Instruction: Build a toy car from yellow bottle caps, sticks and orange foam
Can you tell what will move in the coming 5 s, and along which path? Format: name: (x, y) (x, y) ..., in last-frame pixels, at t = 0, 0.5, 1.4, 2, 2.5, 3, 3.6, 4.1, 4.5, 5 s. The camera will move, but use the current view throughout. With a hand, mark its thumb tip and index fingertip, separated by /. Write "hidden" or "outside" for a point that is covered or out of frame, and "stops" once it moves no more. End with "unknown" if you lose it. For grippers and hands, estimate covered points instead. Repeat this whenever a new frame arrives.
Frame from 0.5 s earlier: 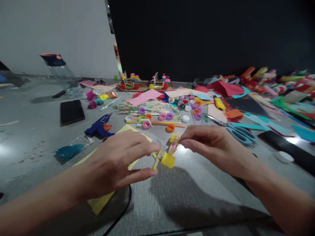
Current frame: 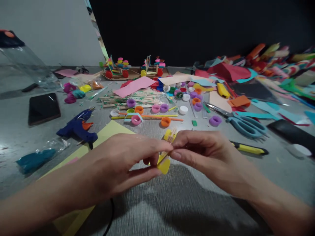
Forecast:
short wooden stick with yellow tips: (164, 157) (168, 153) (168, 150) (169, 150) (168, 150) (169, 150) (169, 149) (170, 150) (170, 150) (154, 170)
toy car with yellow bottle cap wheels: (166, 152) (166, 152) (166, 152) (166, 152) (166, 152) (166, 152) (166, 152) (166, 152) (166, 152) (160, 159)
left hand: (159, 170)/(173, 152) (159, 157)/(157, 167) (161, 150)/(163, 152) (163, 149)/(164, 152) (162, 148)/(164, 151) (163, 149)/(163, 150) (164, 146)/(166, 150) (159, 145)/(161, 138) (162, 172)/(158, 143) (148, 164)/(157, 147)
right hand: (169, 153)/(172, 160) (175, 152)/(173, 155) (179, 153)/(180, 158) (178, 155)/(180, 161) (177, 155)/(179, 161) (178, 155)/(177, 159) (178, 153)/(177, 158) (185, 145)/(183, 151) (182, 140)/(173, 124) (185, 146)/(179, 141)

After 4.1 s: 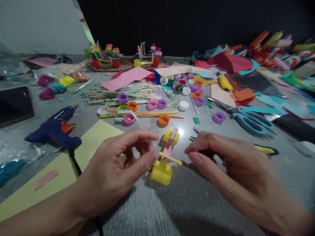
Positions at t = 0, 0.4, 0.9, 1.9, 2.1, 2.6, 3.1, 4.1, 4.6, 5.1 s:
short wooden stick with yellow tips: (171, 159) (171, 159) (152, 186) (153, 155) (153, 158) (154, 159) (154, 158) (153, 160) (152, 160) (148, 161)
toy car with yellow bottle cap wheels: (167, 153) (167, 153) (160, 166) (162, 159) (161, 160) (160, 163) (160, 163) (163, 165) (162, 166) (150, 167)
left hand: (157, 153)/(159, 143) (162, 182)/(156, 149) (144, 175)/(154, 154) (150, 173)/(154, 148) (151, 170)/(155, 157) (152, 168)/(154, 142) (152, 169)/(154, 139) (153, 177)/(150, 140) (145, 179)/(142, 145) (139, 176)/(142, 155)
right hand: (190, 153)/(188, 161) (185, 143)/(174, 125) (189, 152)/(182, 146) (178, 151)/(170, 142) (161, 184)/(155, 144) (152, 172)/(148, 154) (154, 173)/(148, 154) (179, 167)/(174, 139) (171, 172)/(165, 151) (168, 178)/(152, 169)

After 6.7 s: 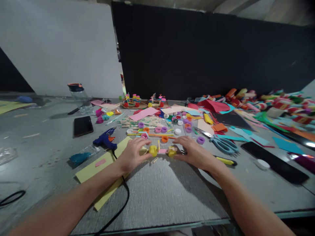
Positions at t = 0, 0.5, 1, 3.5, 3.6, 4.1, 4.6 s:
left hand: (153, 153)/(152, 144) (147, 148)/(144, 148) (147, 164)/(144, 161) (149, 152)/(150, 141) (151, 156)/(151, 142) (154, 155)/(154, 149) (152, 154)/(150, 142)
right hand: (173, 155)/(171, 144) (133, 187)/(122, 179) (159, 193)/(156, 192) (249, 194)/(241, 187) (212, 175)/(208, 169) (174, 155)/(173, 150) (220, 174)/(221, 172)

